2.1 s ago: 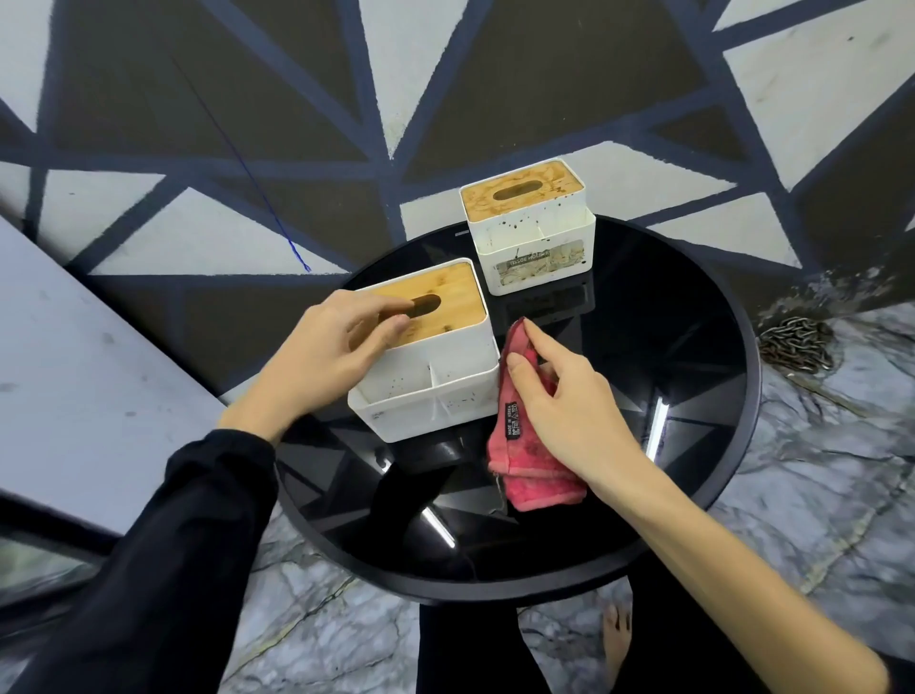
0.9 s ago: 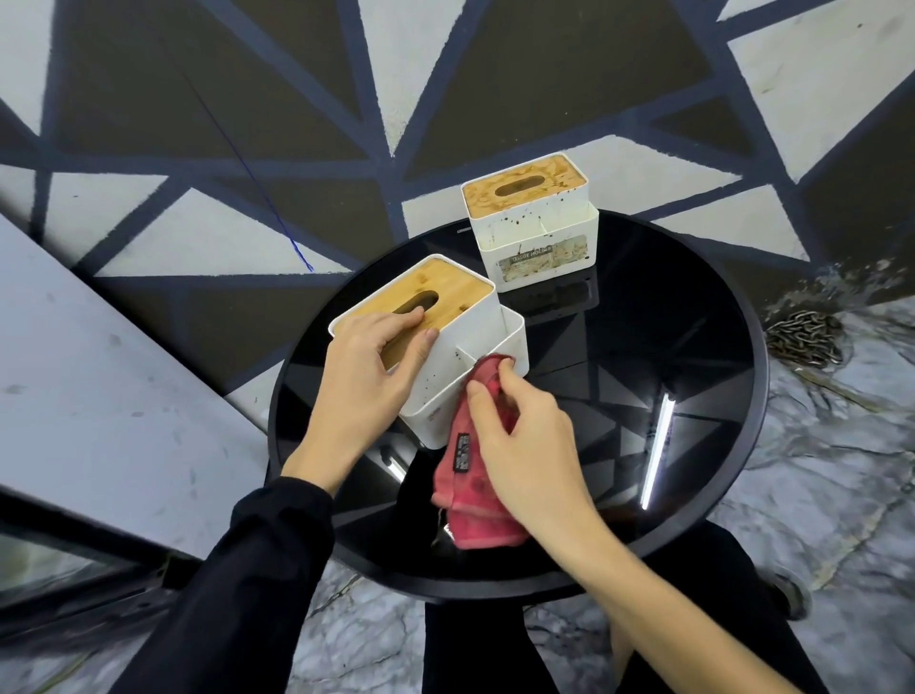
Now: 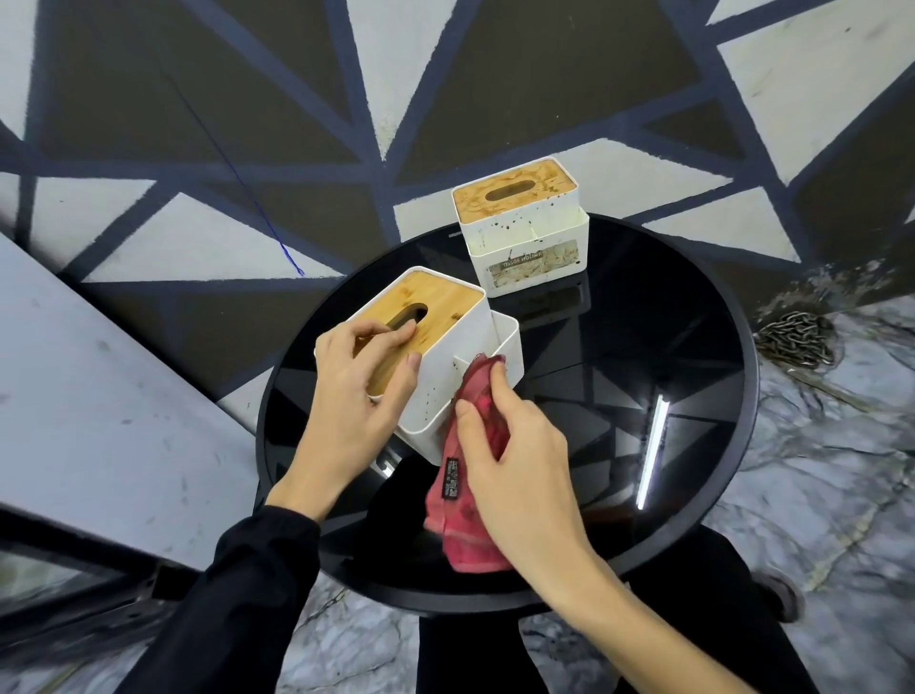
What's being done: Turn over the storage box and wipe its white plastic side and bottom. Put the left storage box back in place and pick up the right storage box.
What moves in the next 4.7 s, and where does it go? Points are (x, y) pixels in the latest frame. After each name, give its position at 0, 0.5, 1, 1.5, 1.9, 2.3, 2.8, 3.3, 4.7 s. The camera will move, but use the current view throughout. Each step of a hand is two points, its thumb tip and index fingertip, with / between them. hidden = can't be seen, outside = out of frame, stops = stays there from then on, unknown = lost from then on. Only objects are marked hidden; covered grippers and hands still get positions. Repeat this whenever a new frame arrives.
white storage box with clean wooden lid: (436, 361) (410, 356) (406, 359) (406, 357) (374, 317) (355, 289) stops
pink cleaning cloth: (470, 472) (543, 403) (536, 333) (519, 348) (476, 321) (439, 297) (435, 295) (442, 301) (649, 245)
left hand: (414, 357)/(414, 328) (384, 355)/(394, 319) (377, 362)/(303, 330) (373, 363)/(326, 322) (332, 311)/(303, 278) (318, 284)/(301, 258) (324, 280)/(308, 253) (323, 279)/(300, 260) (521, 256)/(446, 220)
right hand: (467, 397)/(494, 346) (499, 325)/(511, 303) (456, 310)/(456, 254) (428, 323)/(421, 269) (392, 286)/(397, 242) (366, 257)/(381, 223) (364, 253)/(378, 225) (375, 254)/(402, 230) (574, 220)/(614, 170)

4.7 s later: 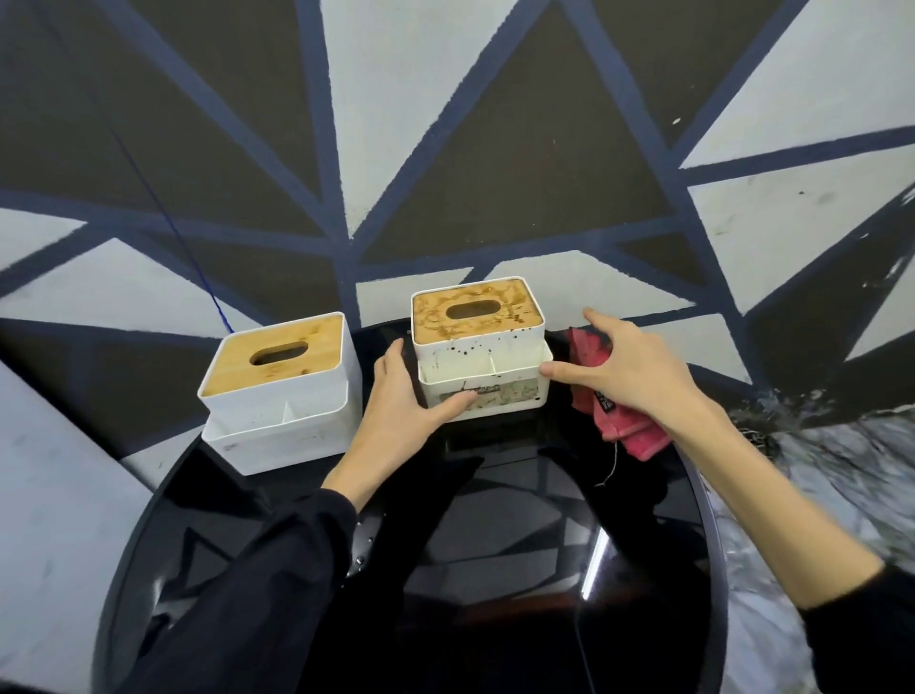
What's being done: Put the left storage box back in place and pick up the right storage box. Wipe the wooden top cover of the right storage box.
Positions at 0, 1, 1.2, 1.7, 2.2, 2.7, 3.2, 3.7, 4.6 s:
speckled white storage box with stained wooden lid: (482, 349) (478, 356) (470, 371) (424, 505) (400, 579) (400, 581) (396, 573) (399, 567) (402, 566)
pink cleaning cloth: (613, 401) (598, 409) (601, 434) (600, 609) outside (617, 662) (543, 539) (529, 538) (560, 591)
left hand: (475, 393)/(400, 332) (456, 393)/(422, 329) (445, 417)/(416, 343) (383, 594)/(346, 475) (356, 677)/(315, 541) (295, 607)/(288, 471) (354, 613)/(336, 432) (364, 597)/(341, 440) (367, 593)/(343, 443)
right hand: (536, 366)/(583, 309) (523, 393)/(523, 325) (519, 417)/(522, 331) (495, 592)/(495, 450) (475, 682)/(477, 514) (536, 603)/(540, 502) (495, 447)/(496, 395) (449, 476)/(463, 466) (461, 538)/(447, 521)

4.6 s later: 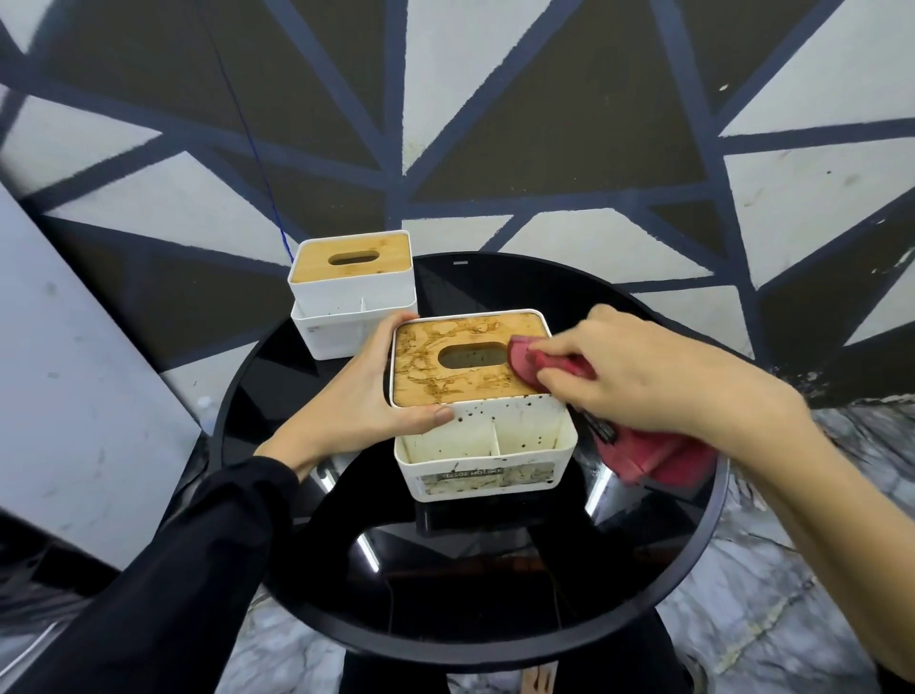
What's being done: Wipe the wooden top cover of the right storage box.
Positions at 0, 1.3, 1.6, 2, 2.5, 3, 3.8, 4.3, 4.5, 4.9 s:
pink cleaning cloth: (612, 418) (585, 375) (613, 430) (582, 375) (603, 410) (606, 403) (609, 412) (583, 368) (587, 381) (622, 433)
right hand: (537, 375)/(519, 373) (521, 329)/(524, 342) (530, 384)/(536, 404) (518, 327)/(530, 340) (529, 358)/(548, 377) (535, 357)/(524, 350) (536, 360)/(543, 375) (518, 324)/(530, 339) (527, 327)/(533, 343) (554, 368)/(537, 362)

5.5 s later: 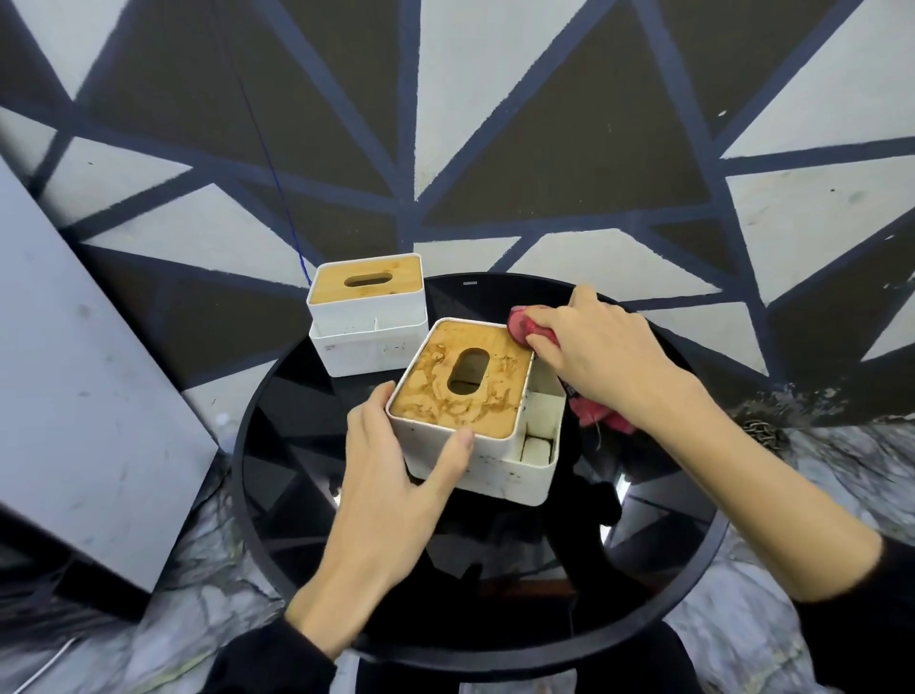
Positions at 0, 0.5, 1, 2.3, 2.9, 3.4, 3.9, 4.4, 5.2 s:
pink cleaning cloth: (568, 372) (564, 364) (566, 375) (575, 419) (558, 378) (602, 462) (562, 388) (576, 421) (589, 453)
left hand: (465, 428)/(393, 372) (476, 450)/(431, 319) (443, 473)/(434, 331) (456, 466)/(430, 323) stops
right hand: (532, 328)/(531, 317) (521, 330)/(502, 302) (506, 334)/(484, 313) (516, 372)/(501, 358) (497, 333)/(495, 322) (518, 402)/(499, 387) (503, 342)/(499, 335) (507, 369)/(499, 364) (517, 390)/(525, 395)

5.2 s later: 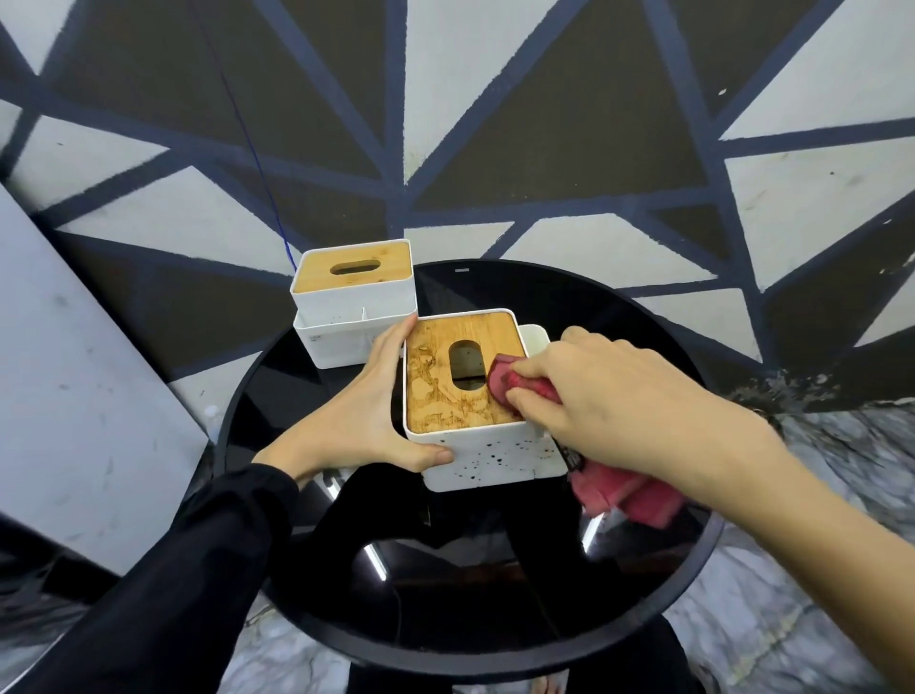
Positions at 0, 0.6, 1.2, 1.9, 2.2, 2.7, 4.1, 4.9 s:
pink cleaning cloth: (585, 448) (604, 445) (555, 364) (565, 385) (558, 374) (578, 406) (602, 438) (571, 412)
right hand: (510, 383)/(518, 388) (515, 388)/(513, 395) (483, 322)/(489, 328) (494, 338)/(494, 332) (493, 329)/(488, 331) (496, 359)/(488, 367) (519, 389)/(516, 396) (506, 359)/(509, 360)

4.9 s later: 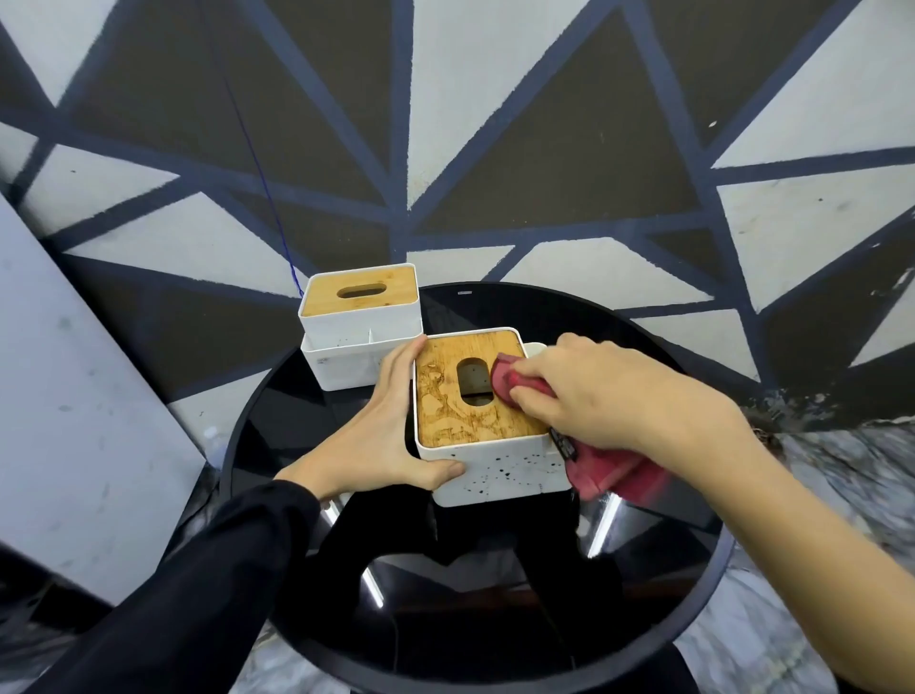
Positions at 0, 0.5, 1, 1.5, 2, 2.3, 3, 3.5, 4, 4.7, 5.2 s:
speckled white storage box with stained wooden lid: (489, 418) (490, 419) (484, 426) (461, 435) (463, 426) (484, 420) stops
pink cleaning cloth: (579, 435) (580, 429) (540, 376) (583, 395) (587, 410) (580, 384) (620, 443) (589, 393) (626, 452) (624, 460) (621, 471)
left hand: (466, 470)/(431, 330) (466, 472)/(431, 333) (459, 461)/(381, 351) (435, 466)/(408, 361) (441, 467)/(433, 365) (459, 473)/(423, 358) (470, 461)/(420, 330) (470, 460)/(426, 333) (470, 461)/(434, 343) stops
right hand: (514, 383)/(516, 383) (510, 374)/(500, 364) (496, 359)/(466, 343) (525, 358)/(493, 345) (540, 372)/(518, 351) (539, 348)/(518, 326) (551, 386)/(531, 377) (522, 351)/(510, 342) (542, 400)/(522, 389) stops

